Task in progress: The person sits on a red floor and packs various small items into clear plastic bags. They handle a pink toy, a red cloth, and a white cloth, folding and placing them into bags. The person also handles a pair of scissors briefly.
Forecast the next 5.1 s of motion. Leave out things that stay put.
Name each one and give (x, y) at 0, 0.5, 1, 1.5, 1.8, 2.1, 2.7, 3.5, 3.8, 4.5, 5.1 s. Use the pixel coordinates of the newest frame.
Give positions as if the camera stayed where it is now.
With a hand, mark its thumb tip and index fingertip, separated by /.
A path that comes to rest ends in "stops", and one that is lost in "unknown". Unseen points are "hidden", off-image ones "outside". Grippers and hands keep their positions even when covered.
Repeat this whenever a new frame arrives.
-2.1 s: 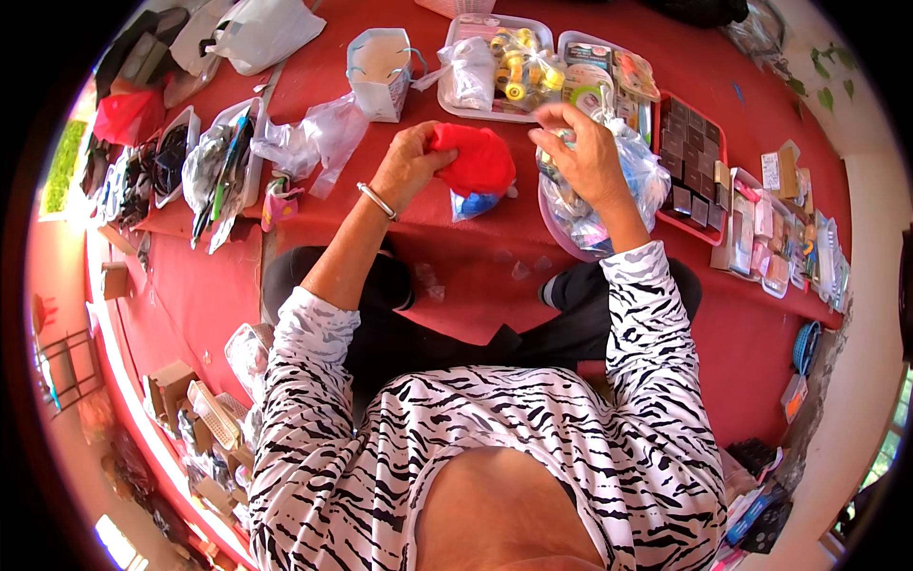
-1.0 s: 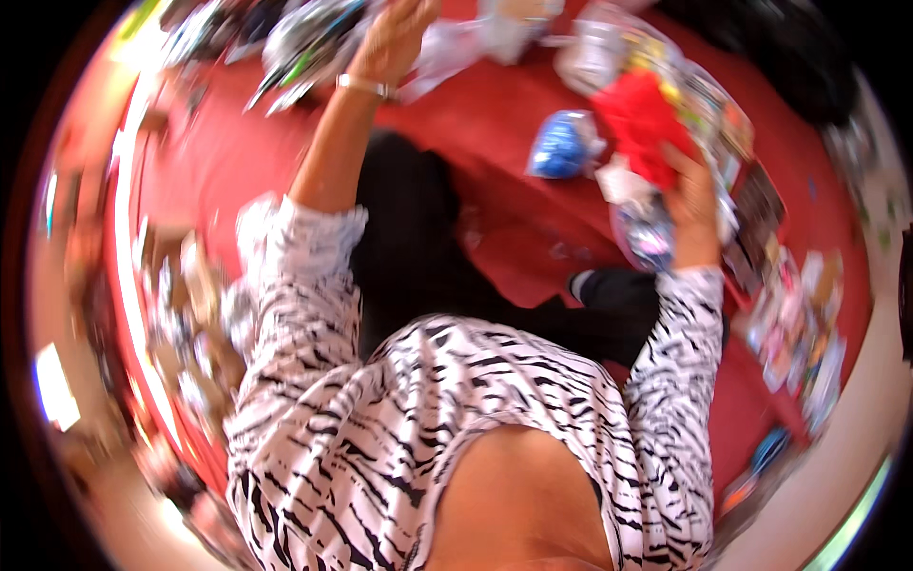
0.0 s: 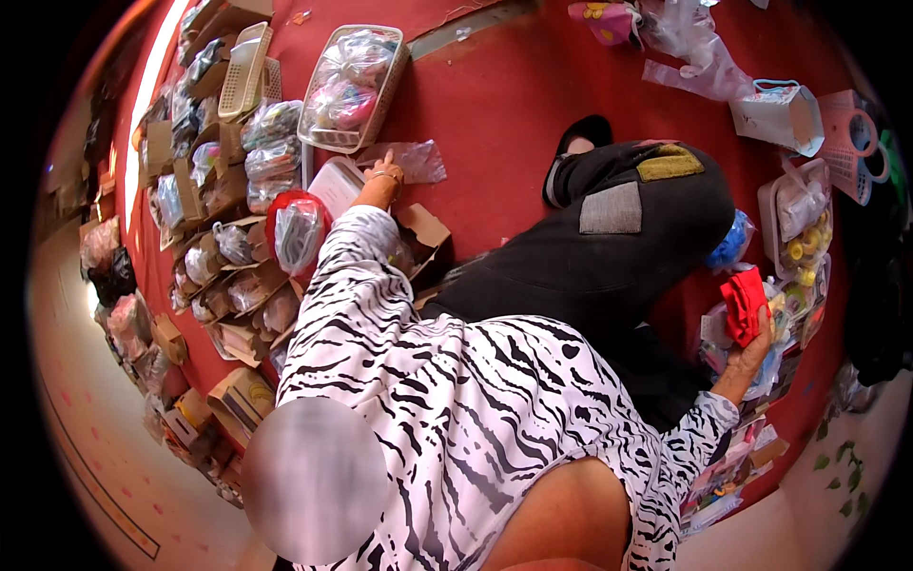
red cloth with yellow tag: (743, 304) (747, 301) (778, 335) (763, 335) (789, 354) (799, 371) (801, 371) (777, 331) (795, 354) stops
clear plastic bag: (411, 161) (441, 123) (730, 49) (813, 275) (825, 272) (836, 283) (793, 279) (814, 257) (820, 263) (801, 255) (810, 267)
left hand: (394, 190)/(398, 176) (414, 123)/(415, 123) outside/(696, 1) (809, 274)/(801, 271) (826, 243)/(818, 239) (834, 219)/(822, 221) (789, 227)/(794, 221) (814, 210)/(819, 214) (827, 222)/(832, 227) (816, 207)/(824, 214) (825, 207)/(834, 212)
right hand: (766, 308)/(759, 295) (769, 308)/(762, 293) (789, 336)/(795, 313) (786, 314)/(779, 307) (810, 343)/(806, 337) (821, 366)/(822, 361) (819, 365)/(821, 359) (774, 333)/(781, 336) (796, 332)/(810, 327) (810, 320)/(805, 310) (790, 326)/(798, 311)

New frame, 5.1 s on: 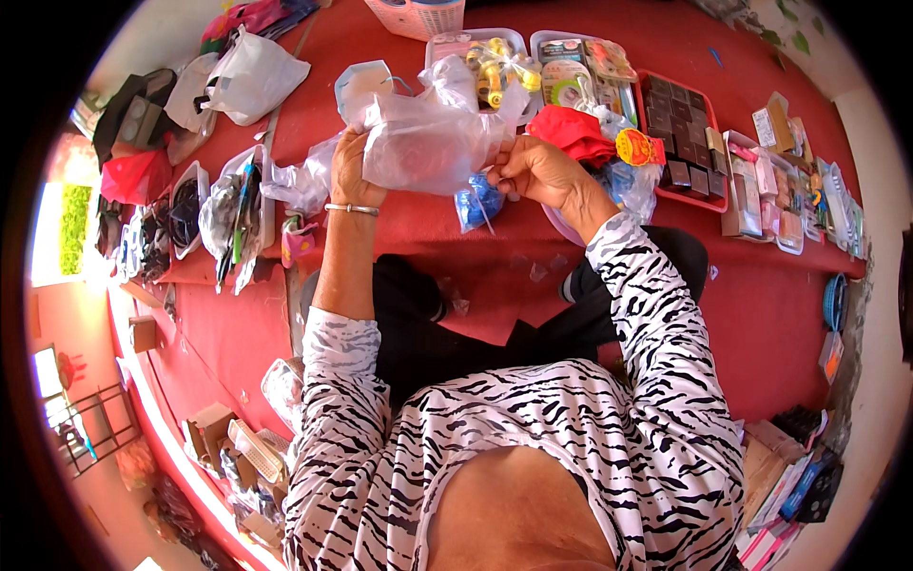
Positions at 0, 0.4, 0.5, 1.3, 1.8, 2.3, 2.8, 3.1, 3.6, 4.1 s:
clear plastic bag: (431, 146) (431, 141) (431, 141) (423, 151) (424, 148) (478, 158) (501, 131) (506, 133) (492, 183) (475, 185)
left hand: (375, 128)/(382, 110) (376, 130)/(380, 106) (370, 128)/(372, 106) (367, 127)/(367, 100) (393, 132)/(395, 112) (422, 135)/(430, 152) (400, 133)/(399, 143) (446, 147)/(446, 139) (474, 150)/(429, 99) (453, 136)/(462, 156)
right hand: (501, 165)/(484, 154) (506, 133)/(503, 137) (506, 133)/(505, 138) (488, 227)/(492, 227) (482, 190)/(469, 187) (518, 127)/(503, 122) (547, 99)/(540, 97) (532, 122)/(528, 136) (479, 172)/(484, 187) (486, 171)/(504, 189)

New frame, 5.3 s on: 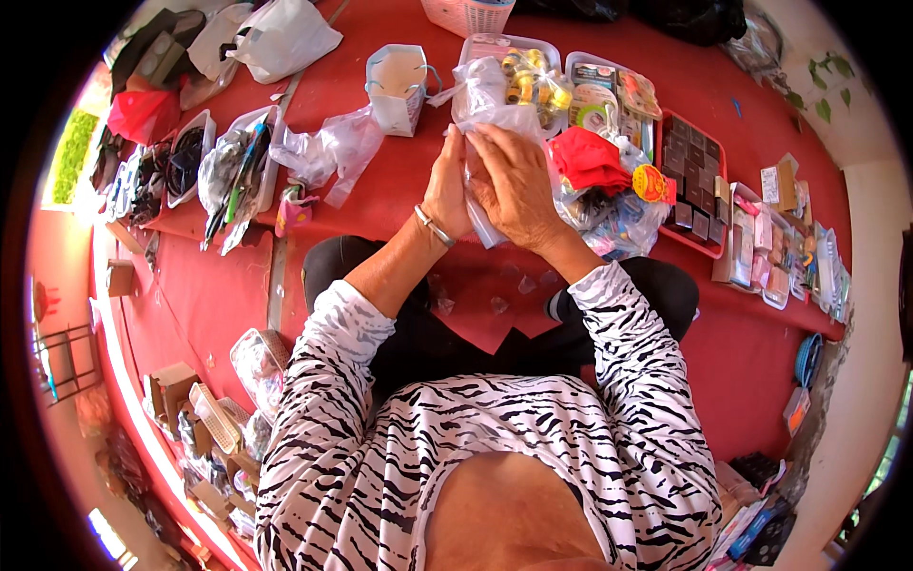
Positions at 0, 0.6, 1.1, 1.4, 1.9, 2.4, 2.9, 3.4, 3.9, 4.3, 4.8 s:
clear plastic bag: (492, 164) (492, 179) (476, 135) (492, 178) (501, 163) (503, 162) (486, 191) (500, 204) (487, 189) (508, 186) (500, 186)
left hand: (447, 125)/(509, 132) (472, 129)/(510, 136) (430, 123)/(438, 109) (484, 142)/(484, 140) (435, 156)/(437, 149) (423, 169)/(425, 136) (463, 150)/(468, 147) (464, 185)/(498, 159) (461, 174)/(468, 146) (463, 176)/(467, 136) (461, 166)/(467, 125)
right hand: (478, 174)/(482, 134) (501, 156)/(505, 117) (557, 141)/(571, 114) (514, 154)/(526, 114) (573, 138)/(565, 126) (597, 136)/(589, 121) (562, 147)/(555, 139) (569, 141)/(569, 130) (517, 222)/(521, 216) (604, 146)/(598, 123) (591, 160)/(585, 143)

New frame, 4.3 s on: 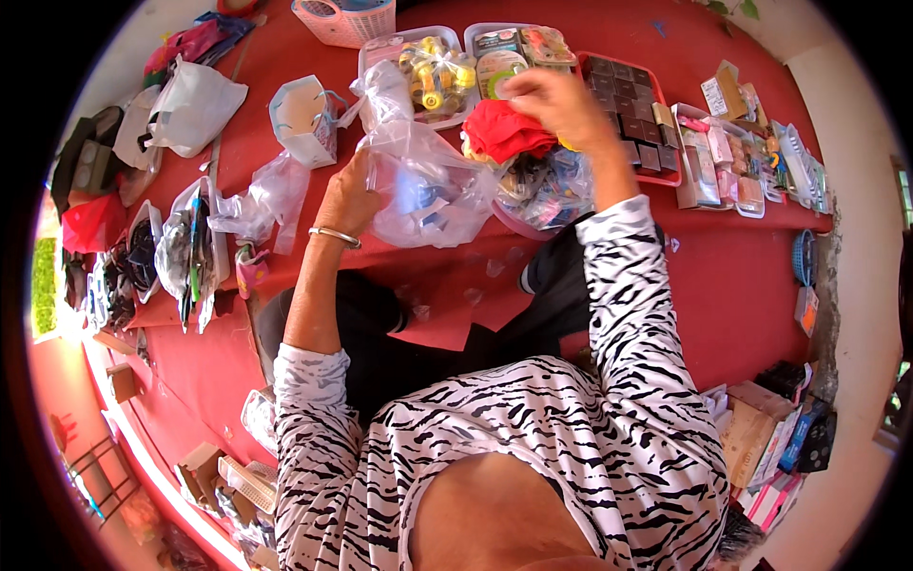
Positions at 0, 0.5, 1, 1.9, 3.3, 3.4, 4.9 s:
red cloth with yellow tag: (505, 130) (486, 129) (518, 74) (425, 164) (390, 152) (386, 157) (318, 133)
clear plastic bag: (428, 186) (421, 188) (419, 186) (433, 230) (432, 141) (429, 144) (337, 133)
left hand: (381, 191)/(373, 151) (376, 182)/(371, 140) (372, 181)/(368, 138) (397, 183)/(390, 142) (323, 152)/(307, 127) (328, 152)/(318, 129) (310, 145)/(318, 126)
right hand: (509, 113)/(497, 92) (509, 130)/(498, 115) (547, 74)/(545, 62) (460, 151)/(448, 135) (445, 127)/(433, 121) (443, 122)/(430, 120) (417, 136)/(412, 127)

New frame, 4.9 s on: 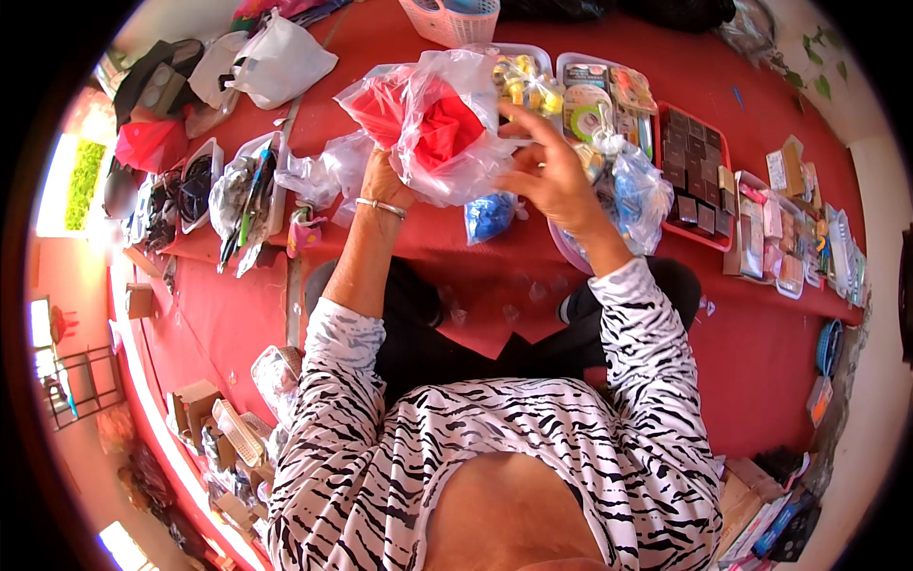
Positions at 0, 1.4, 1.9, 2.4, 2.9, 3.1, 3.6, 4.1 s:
red cloth with yellow tag: (425, 121) (540, 208) (464, 216) (473, 259) (488, 213) (492, 208) (493, 228) (479, 219)
clear plastic bag: (431, 126) (538, 194) (468, 204) (481, 228) (490, 205) (490, 200) (497, 216) (479, 206)
left hand: (403, 129)/(414, 114) (465, 188)/(458, 141) (440, 182)/(453, 165) (481, 175)/(489, 178) (425, 149)/(435, 156) (450, 150)/(462, 162) (491, 186)/(499, 190) (466, 160)/(478, 161)
right hand: (511, 150)/(508, 141) (529, 155)/(522, 150) (490, 186)/(480, 185) (525, 152)/(513, 146) (526, 147)/(515, 140) (506, 155)/(492, 152) (507, 154)/(496, 148) (497, 172)/(496, 164)

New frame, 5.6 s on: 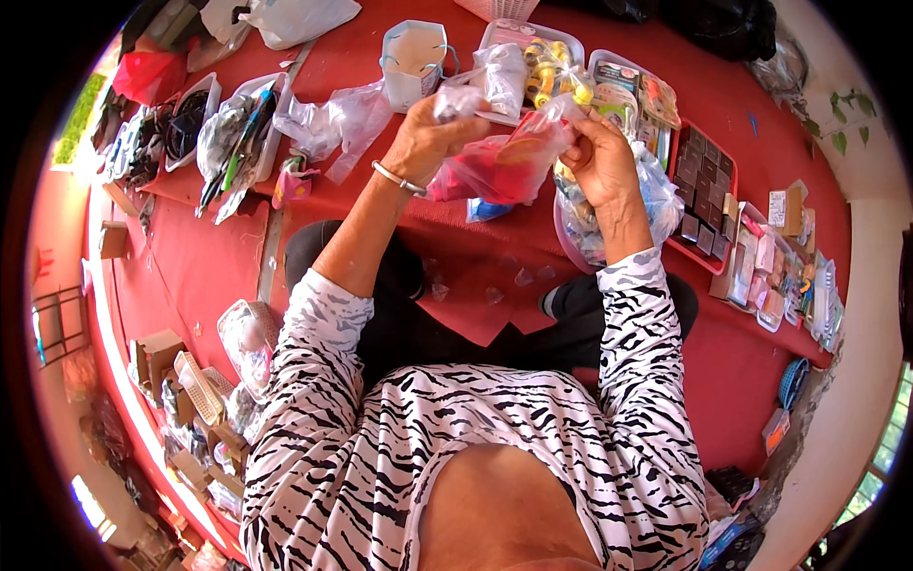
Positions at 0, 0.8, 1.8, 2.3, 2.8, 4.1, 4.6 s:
red cloth with yellow tag: (492, 168) (495, 176) (501, 188) (506, 177) (472, 221) (501, 228) (493, 235)
clear plastic bag: (499, 157) (502, 167) (504, 182) (506, 175) (477, 215) (503, 219) (498, 226)
left hand: (487, 125)/(488, 111) (484, 151)/(477, 122) (467, 109)/(489, 119) (474, 117)/(489, 123) (514, 183)/(511, 180) (521, 139)/(528, 117) (499, 132)/(511, 154)
right hand: (577, 118)/(574, 113) (605, 130)/(584, 124) (572, 133)/(554, 139) (560, 143)/(550, 155) (519, 154)/(514, 153) (488, 188)/(485, 183) (479, 180)/(492, 206)

